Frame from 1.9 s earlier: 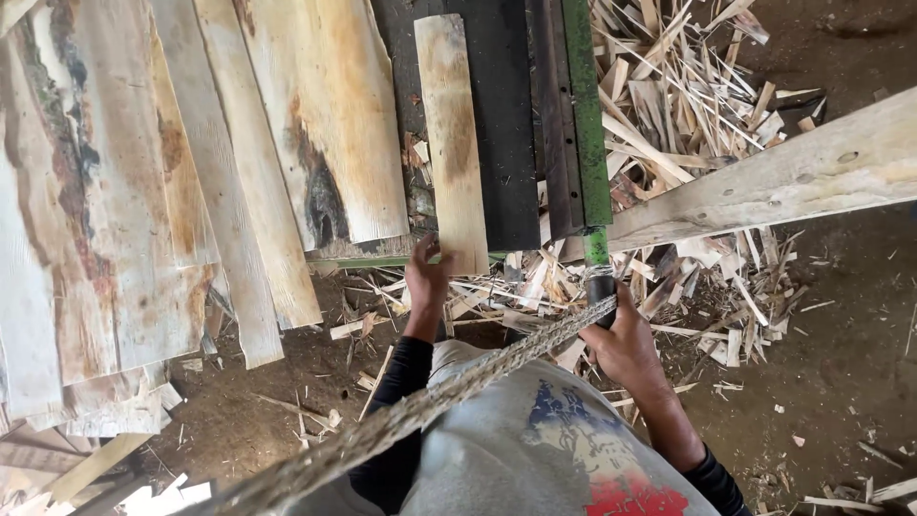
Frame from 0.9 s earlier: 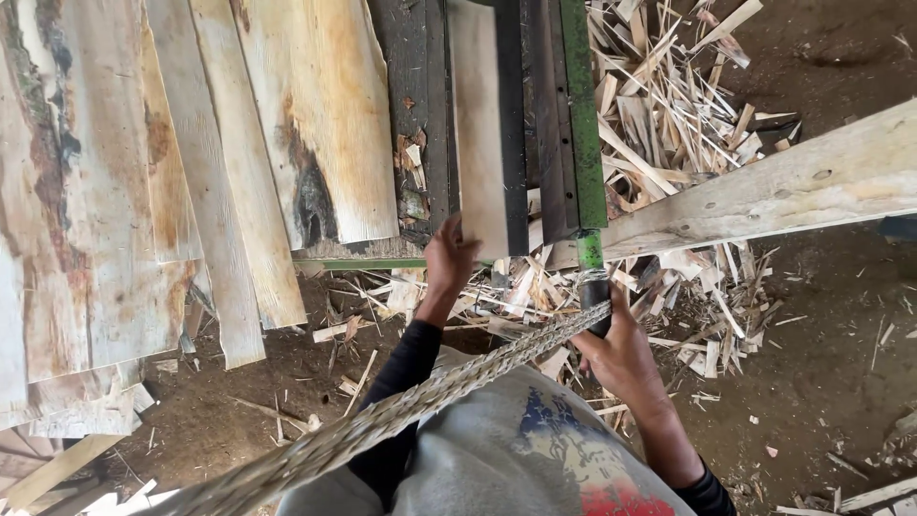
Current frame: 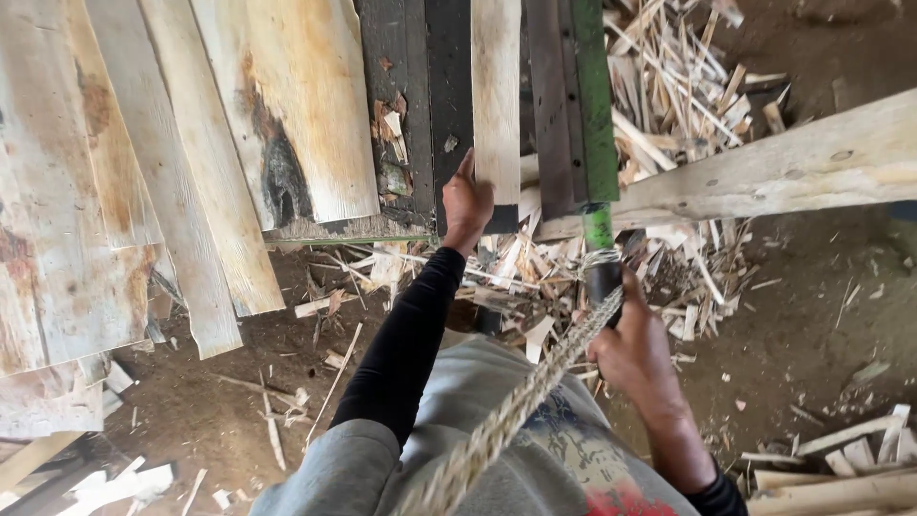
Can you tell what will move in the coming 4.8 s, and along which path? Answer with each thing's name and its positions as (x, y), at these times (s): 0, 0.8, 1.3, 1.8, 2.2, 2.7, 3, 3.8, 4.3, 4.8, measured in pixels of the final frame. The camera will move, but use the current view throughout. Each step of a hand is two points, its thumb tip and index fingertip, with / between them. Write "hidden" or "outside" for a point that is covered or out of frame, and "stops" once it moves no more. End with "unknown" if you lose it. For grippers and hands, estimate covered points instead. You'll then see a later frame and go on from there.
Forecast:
short veneer strip with a brown stain: (496, 83) (463, 78) (458, 91) (469, 93) (499, 73) (497, 72) (503, 71) (491, 64) (428, 117) (439, 191)
green cutter blade lever: (589, 100) (564, 110) (565, 108) (579, 106) (579, 105) (576, 98) (547, 117) (570, 105) (560, 85) (574, 74)
left hand: (483, 185)/(471, 147) (465, 203)/(426, 164) (445, 192)/(447, 183) (469, 196)/(445, 160) (495, 171)/(475, 131) (495, 162)/(476, 127) (495, 163)/(477, 125) (480, 157)/(473, 147) (438, 258)/(432, 246) (437, 299)/(437, 288)
right hand: (592, 312)/(602, 273) (556, 319)/(575, 281) (557, 319)/(573, 286) (559, 318)/(577, 284) (563, 320)/(575, 281) (579, 308)/(595, 270) (537, 302)/(560, 271) (536, 304)/(559, 278) (574, 279)/(565, 260) (474, 269)/(472, 270)

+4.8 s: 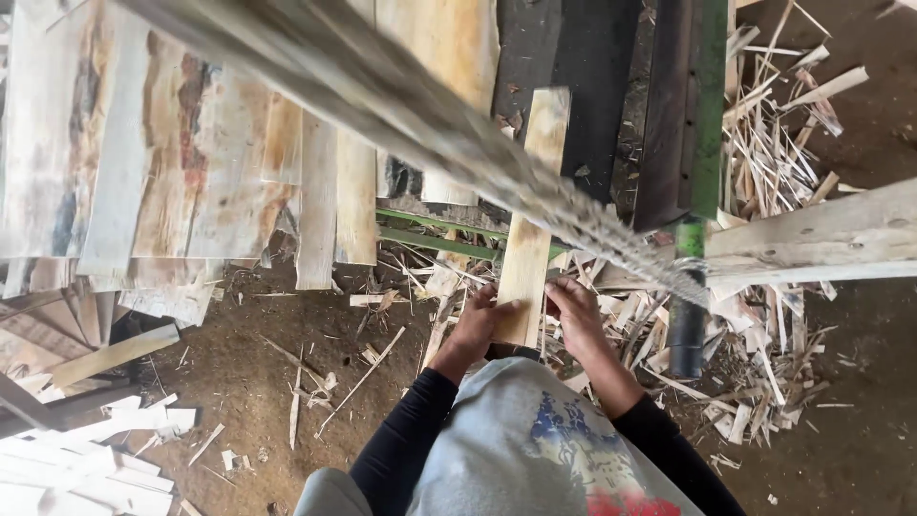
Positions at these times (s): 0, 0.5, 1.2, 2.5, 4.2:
short veneer strip with a brown stain: (534, 212) (442, 152) (359, 127) stops
long thin wood sliver: hidden (564, 213) (527, 175) stops
left hand: (514, 302)/(515, 294) (465, 282)/(454, 269) (476, 317)/(488, 313) (830, 338)/(841, 325) (740, 299)/(711, 289)
right hand: (549, 288)/(545, 289) (542, 312)/(540, 315) (547, 324)/(541, 312) (659, 348)/(657, 343) (689, 257)/(687, 260)

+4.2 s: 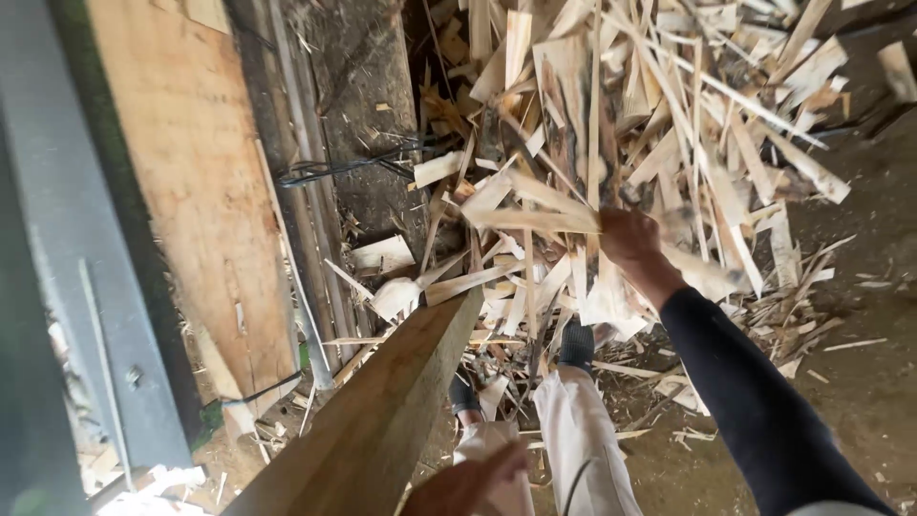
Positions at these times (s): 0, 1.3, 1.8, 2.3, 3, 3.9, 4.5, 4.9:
tapered narrow veneer strip: hidden hidden hidden hidden outside outside (51, 493) (53, 440)
left hand: outside/(515, 442) outside outside outside outside outside/(33, 488) outside/(14, 445) (137, 492)/(154, 479)
right hand: (599, 223)/(602, 223) outside unknown

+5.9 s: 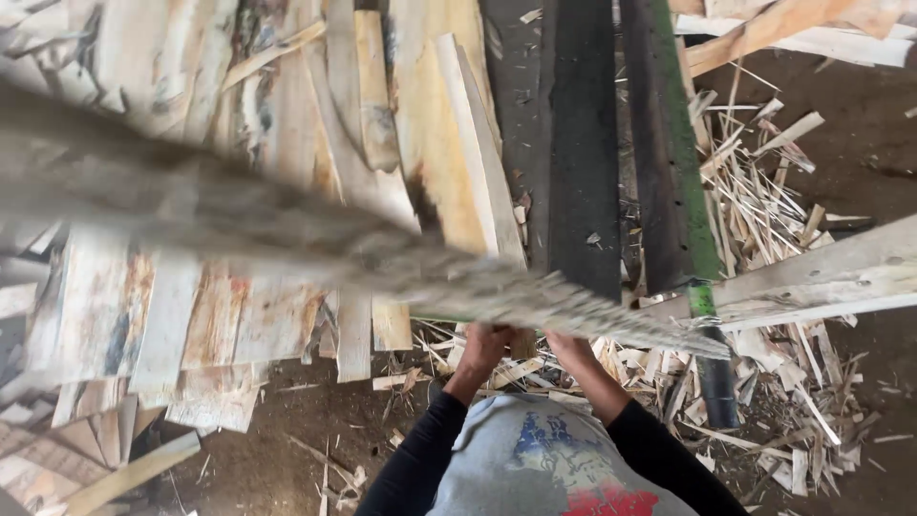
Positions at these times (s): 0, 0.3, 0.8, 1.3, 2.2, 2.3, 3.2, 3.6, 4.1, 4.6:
green cutter blade lever: (673, 151) (673, 151) (658, 169) (661, 180) (661, 193) (659, 197) (659, 198) (689, 189) (682, 145) (682, 145)
tapered narrow veneer strip: (494, 201) (544, 202) (567, 185) (595, 184) (608, 183) (607, 185) (604, 199) (595, 229) (577, 212) (452, 167)
thin pointed veneer offcut: hidden hidden hidden hidden hidden hidden hidden (612, 209) (611, 250) hidden
left hand: (515, 332)/(517, 315) (543, 324)/(539, 298) (567, 295)/(557, 259) (586, 283)/(580, 246) (595, 268)/(589, 231) (597, 267)/(591, 229) (588, 278)/(594, 259) (583, 342)/(584, 334) (578, 330)/(575, 342) (501, 273)/(500, 287)
right hand: (533, 315)/(540, 298) (579, 329)/(585, 309) (665, 377)/(677, 338) (674, 378)/(681, 342) (668, 381)/(687, 348) (659, 381)/(679, 352) (657, 387)/(666, 354) (685, 363)/(657, 343) (587, 325)/(583, 326) (604, 376)/(605, 368)

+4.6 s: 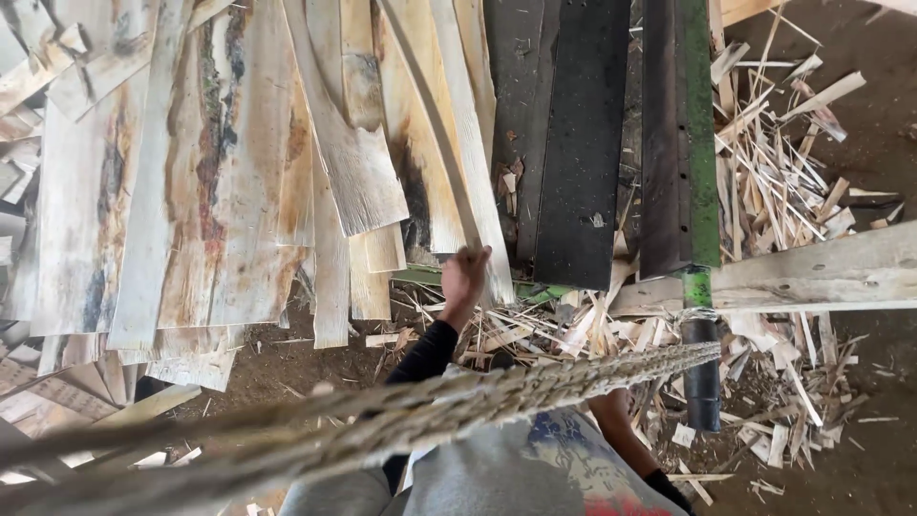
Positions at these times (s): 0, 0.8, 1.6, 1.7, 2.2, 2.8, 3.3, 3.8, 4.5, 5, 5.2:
green cutter blade lever: (691, 140) (691, 140) (691, 140) (691, 140) (691, 140) (691, 140) (691, 140) (691, 140) (705, 178) (741, 169) (670, 188)
wide forked veneer piece: (361, 175) (361, 175) (361, 175) (361, 175) (361, 175) (371, 187) (465, 246) (546, 230) (596, 208) (593, 208) (580, 208)
tapered narrow veneer strip: (438, 129) (423, 164) outside hidden hidden hidden hidden hidden hidden hidden hidden
straight pale veneer strip: (473, 151) (455, 168) outside outside hidden hidden hidden hidden hidden hidden hidden
left hand: (485, 249)/(483, 263) (472, 295)/(459, 273) outside outside (269, 393)/(261, 371) (352, 331)/(359, 313) (442, 294)/(453, 285) (489, 268)/(489, 266) (546, 185)/(540, 186) (545, 181)/(536, 174) (533, 183)/(530, 178)
right hand: (583, 362)/(585, 354) (491, 327)/(491, 309) (306, 466)/(300, 453) (308, 448)/(303, 436) (416, 267)/(434, 237) (437, 219)/(439, 217) (529, 315)/(525, 310) (678, 349)/(652, 334) (681, 379)/(696, 353) (722, 385)/(729, 362) (637, 387)/(664, 364)

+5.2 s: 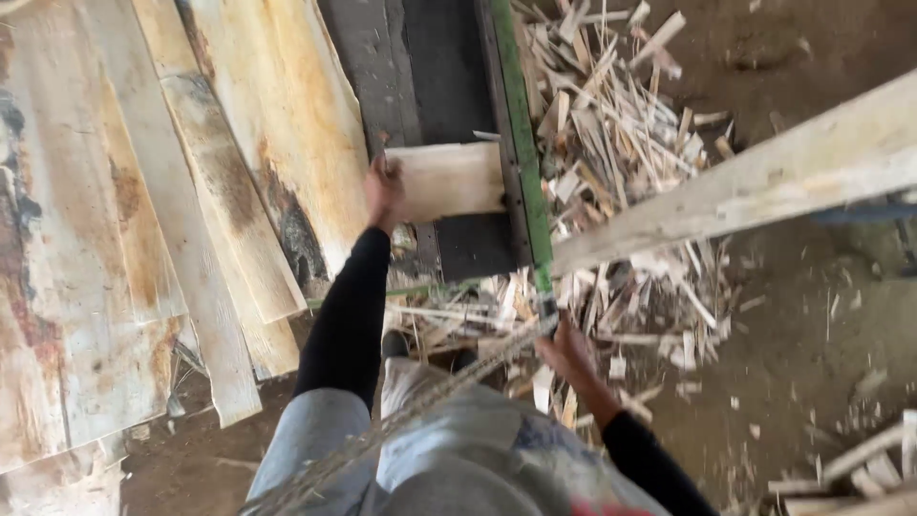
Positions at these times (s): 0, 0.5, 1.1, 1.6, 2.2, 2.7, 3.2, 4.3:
short veneer strip with a brown stain: (229, 198) (229, 198) (229, 198) (229, 198) (229, 198) (227, 192) (224, 210) outside
green cutter blade lever: (516, 143) (545, 112) (488, 62) (488, 62) (488, 62) (488, 62) (488, 62) hidden
wide forked veneer piece: (447, 181) (423, 196) (219, 330) hidden hidden hidden hidden hidden
long grey veneer strip: (172, 201) (172, 201) (172, 201) (172, 201) (165, 192) (179, 166) (232, 160) outside
long yellowish veneer strip: (268, 344) (268, 344) (268, 344) (268, 344) (268, 344) (141, 145) (140, 165) outside
left hand: (394, 164)/(390, 160) (382, 221)/(377, 221) (169, 391)/(184, 366) (108, 371)/(52, 359) (237, 380)/(219, 360) (257, 352)/(236, 333) (239, 335)/(242, 319) outside
right hand: (540, 343)/(560, 313) (585, 315)/(581, 310) (449, 353)/(448, 347) (344, 351)/(348, 326) (283, 298)/(320, 266) (290, 284)/(312, 280) (293, 327)/(335, 286) (128, 473)/(115, 421)

